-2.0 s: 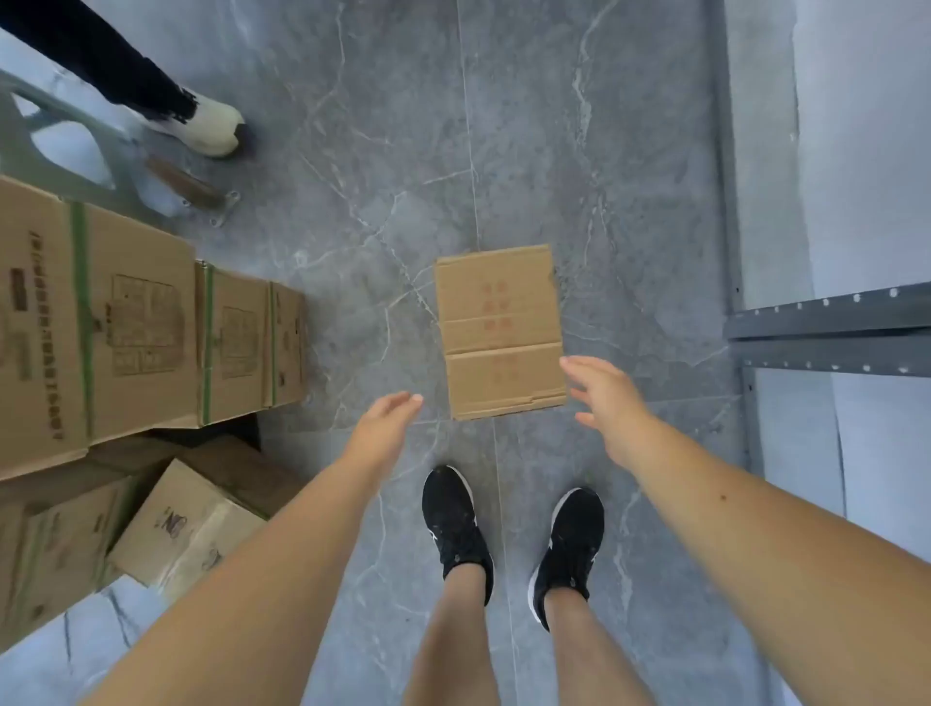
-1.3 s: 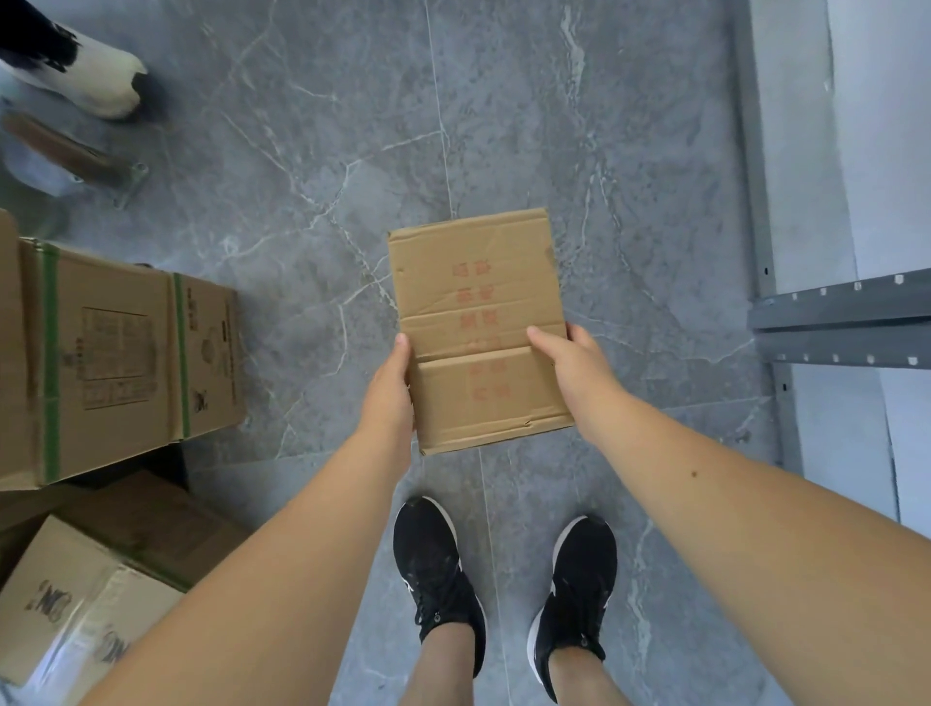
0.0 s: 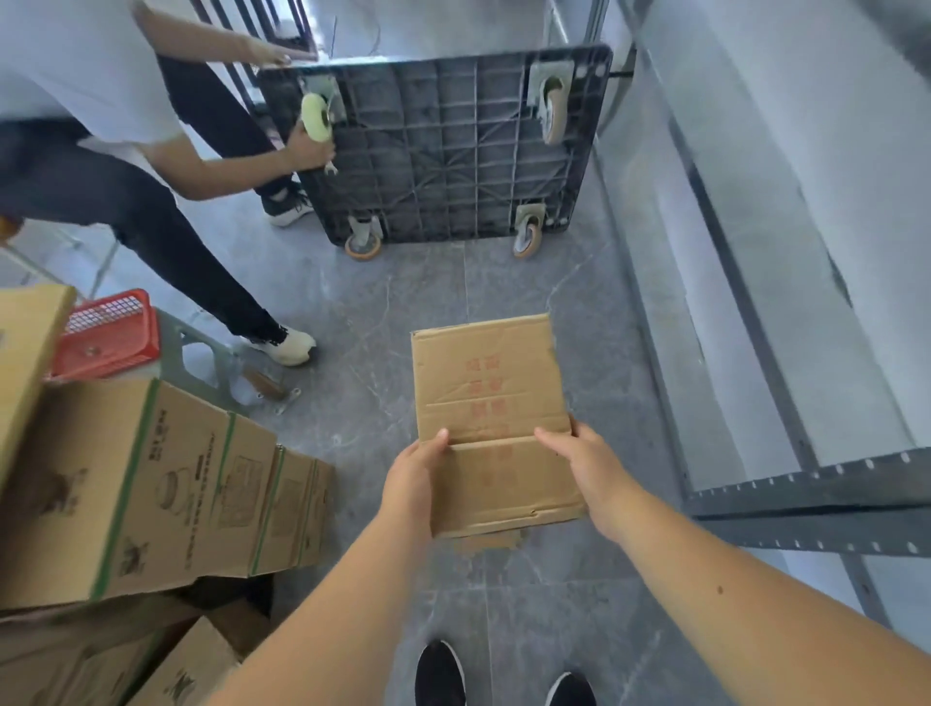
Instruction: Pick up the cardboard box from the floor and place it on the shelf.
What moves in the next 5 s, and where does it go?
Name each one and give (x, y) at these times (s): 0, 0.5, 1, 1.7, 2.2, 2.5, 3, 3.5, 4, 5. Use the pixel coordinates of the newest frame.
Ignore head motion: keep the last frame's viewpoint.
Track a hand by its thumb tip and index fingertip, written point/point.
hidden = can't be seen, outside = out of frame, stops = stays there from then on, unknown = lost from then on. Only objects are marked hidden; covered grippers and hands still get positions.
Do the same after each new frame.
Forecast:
cardboard box with red print and 7786 label: (495, 424) (531, 180) hidden hidden hidden hidden hidden hidden hidden hidden
left hand: (457, 424)/(450, 442) (463, 184)/(453, 227) unknown
right hand: (534, 431)/(529, 411) (621, 165)/(610, 143) unknown

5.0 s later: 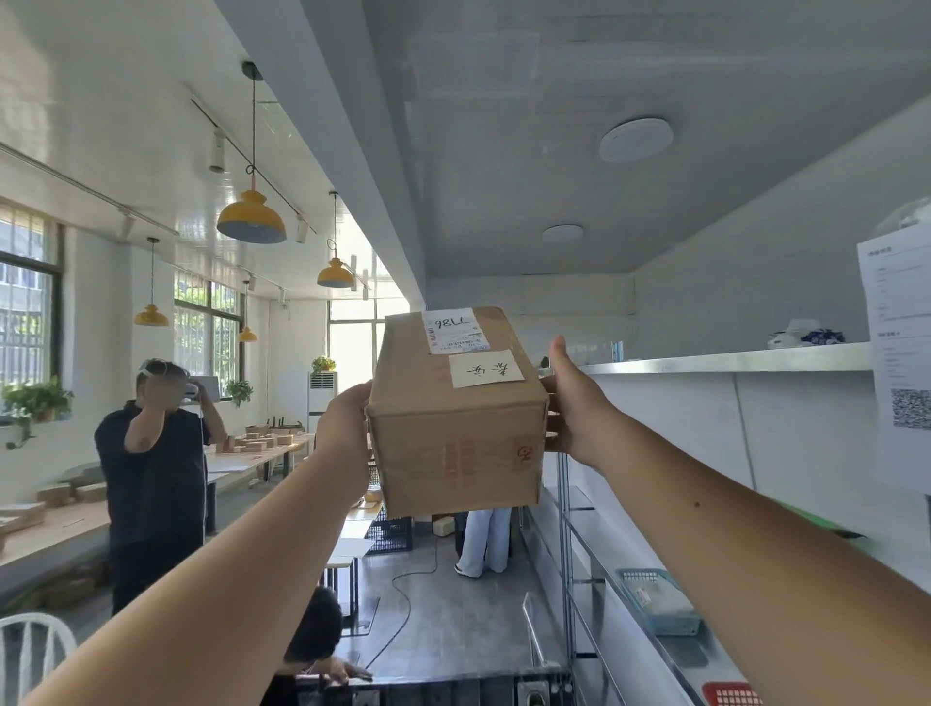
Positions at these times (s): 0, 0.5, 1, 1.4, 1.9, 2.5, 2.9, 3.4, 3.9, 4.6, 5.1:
cardboard box with red print and 7786 label: (457, 409) (465, 408) (459, 392) (457, 386) (512, 381) (547, 412) (516, 414) (446, 398) (396, 421) (409, 428) (444, 504)
left hand: (373, 381)/(384, 389) (380, 390)/(405, 402) (365, 383)/(392, 402) (378, 354)/(388, 376) (439, 336)/(416, 317) (438, 384)/(433, 393) (403, 434)/(416, 413) (339, 476)/(358, 445) (288, 531)/(298, 482) (214, 496)/(224, 446) (288, 462)/(353, 565)
right hand: (553, 339)/(516, 397) (544, 350)/(512, 407) (499, 409)/(497, 405) (500, 422)/(501, 391) (567, 410)/(565, 389) (614, 412)/(613, 411) (582, 422)/(578, 418) (530, 422)/(523, 406) (475, 439)/(474, 422) (505, 407)/(523, 399) (546, 426)/(534, 416)

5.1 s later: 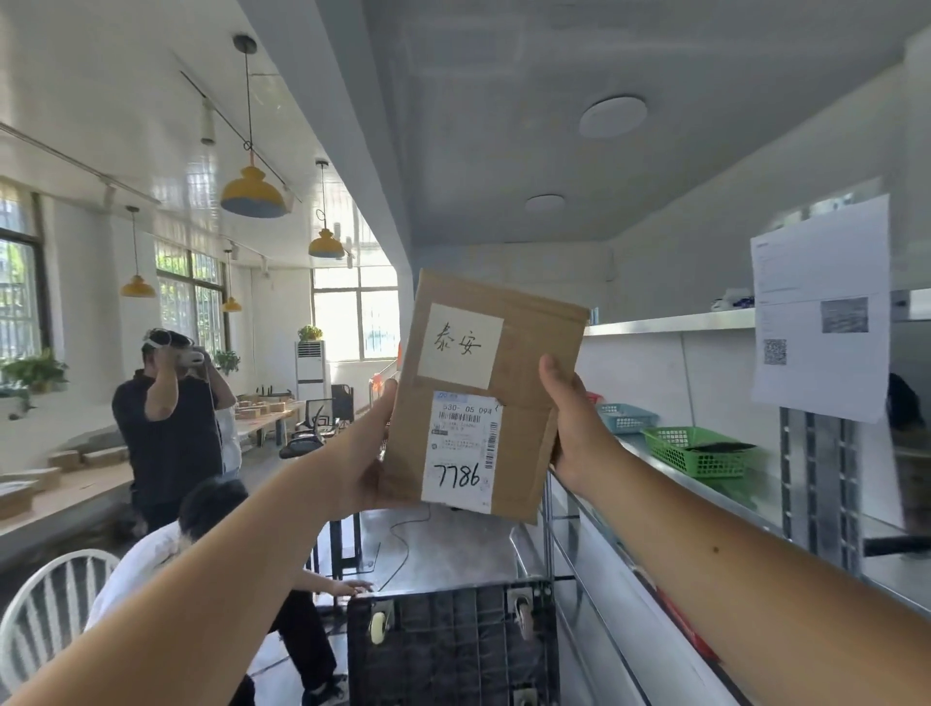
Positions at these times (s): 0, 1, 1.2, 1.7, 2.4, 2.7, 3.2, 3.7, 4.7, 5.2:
cardboard box with red print and 7786 label: (483, 396) (564, 431) (513, 432) (499, 446) (732, 495) outside hidden hidden hidden hidden
left hand: (403, 376)/(429, 437) (450, 409)/(516, 437) (397, 403)/(467, 424) (394, 405)/(462, 429) (613, 436)/(680, 461) (801, 464)/(912, 513) outside unknown
right hand: (537, 349)/(528, 353) (668, 365)/(597, 391) (613, 363)/(553, 385) (591, 395)/(544, 416) (873, 450)/(796, 470) outside unknown

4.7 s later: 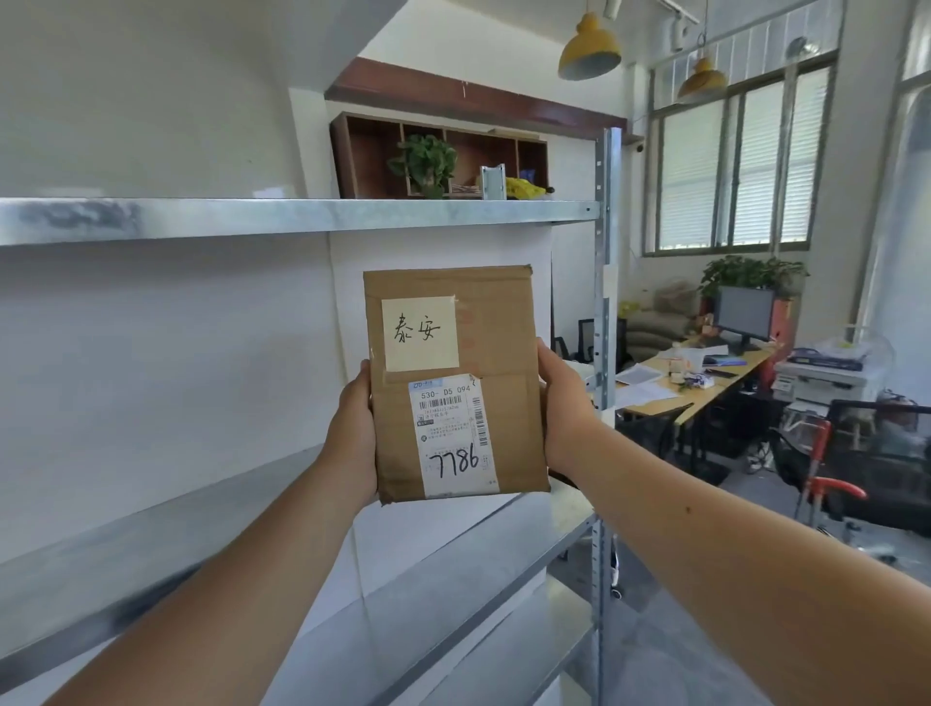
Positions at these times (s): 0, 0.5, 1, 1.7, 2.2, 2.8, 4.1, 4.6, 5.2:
cardboard box with red print and 7786 label: (455, 384) (521, 408) (588, 426) (630, 469) (600, 483) (551, 502) (513, 502) (517, 503) (527, 498)
left hand: (368, 359)/(415, 368) (447, 375)/(489, 389) (525, 395)/(554, 414) (568, 436)/(600, 458) (563, 451)/(575, 468) (524, 470)/(515, 477) (519, 481)/(498, 470) (521, 478)/(503, 467) (506, 469)/(486, 476)
right hand: (525, 337)/(498, 359) (589, 370)/(564, 387) (658, 398)/(628, 415) (690, 454)/(659, 469) (652, 479)/(631, 487) (581, 502)/(582, 523) (534, 508)/(537, 517) (546, 496)/(558, 510) (554, 498)/(561, 504)

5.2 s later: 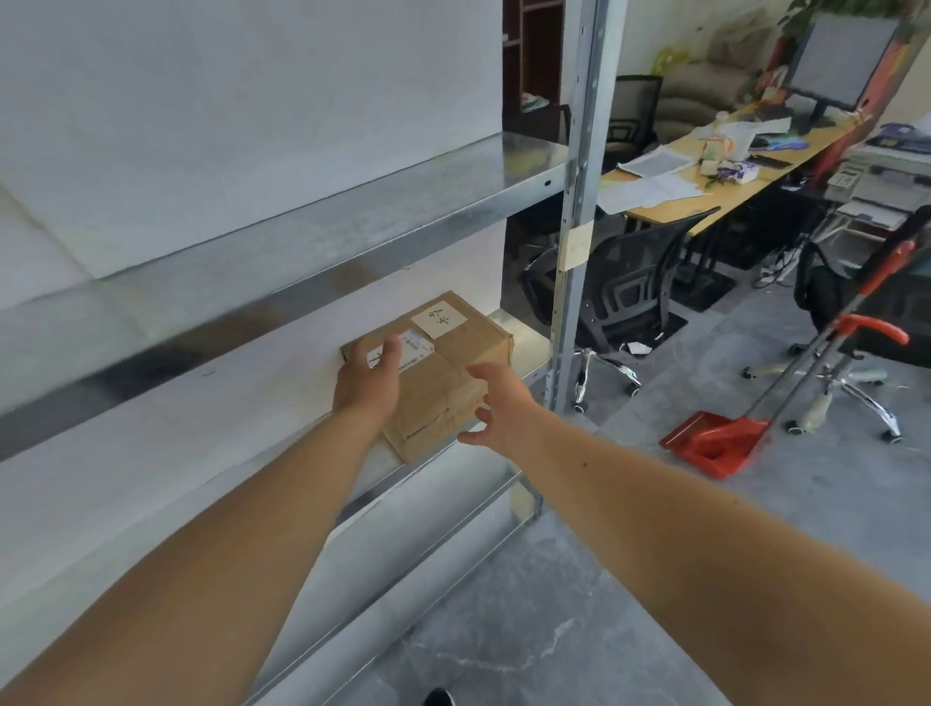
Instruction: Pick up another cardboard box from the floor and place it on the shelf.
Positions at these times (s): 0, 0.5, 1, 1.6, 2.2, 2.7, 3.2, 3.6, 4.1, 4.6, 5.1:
cardboard box with red print and 7786 label: (428, 373) (444, 355) (444, 355) hidden hidden hidden hidden hidden hidden hidden hidden
left hand: (389, 334)/(372, 337) (99, 537)/(83, 537) outside unknown
right hand: (463, 378)/(483, 376) (226, 497)/(240, 500) outside unknown

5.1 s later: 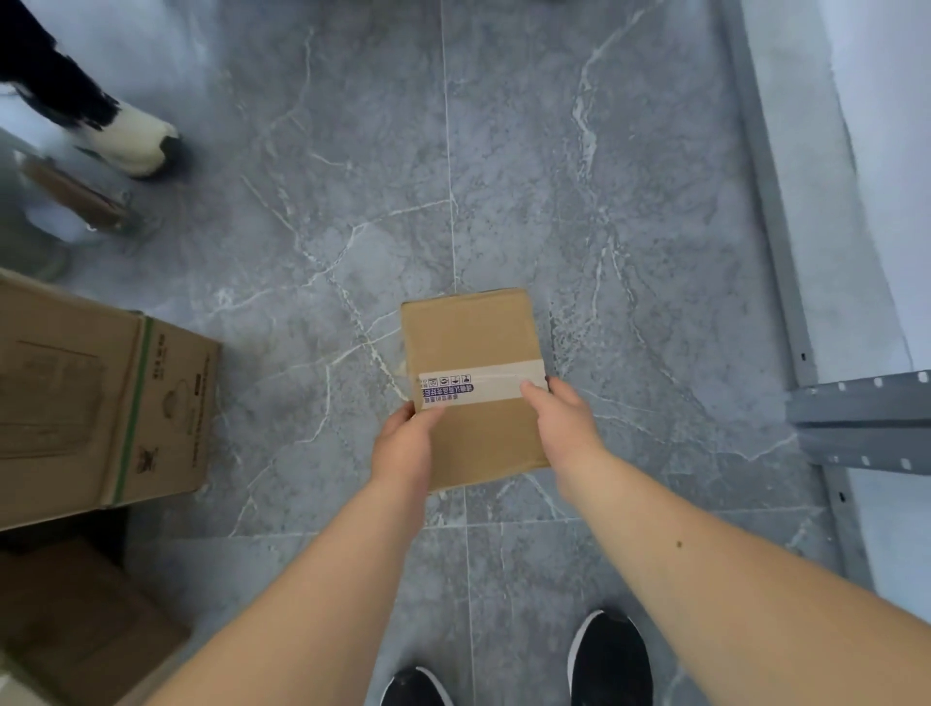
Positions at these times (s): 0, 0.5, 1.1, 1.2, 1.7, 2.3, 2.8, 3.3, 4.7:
small cardboard box with white tape strip: (477, 387) (516, 252) hidden hidden hidden hidden hidden hidden hidden
left hand: (444, 403)/(432, 397) (406, 164)/(403, 168) unknown
right hand: (524, 387)/(520, 377) (786, 99)/(691, 167) unknown

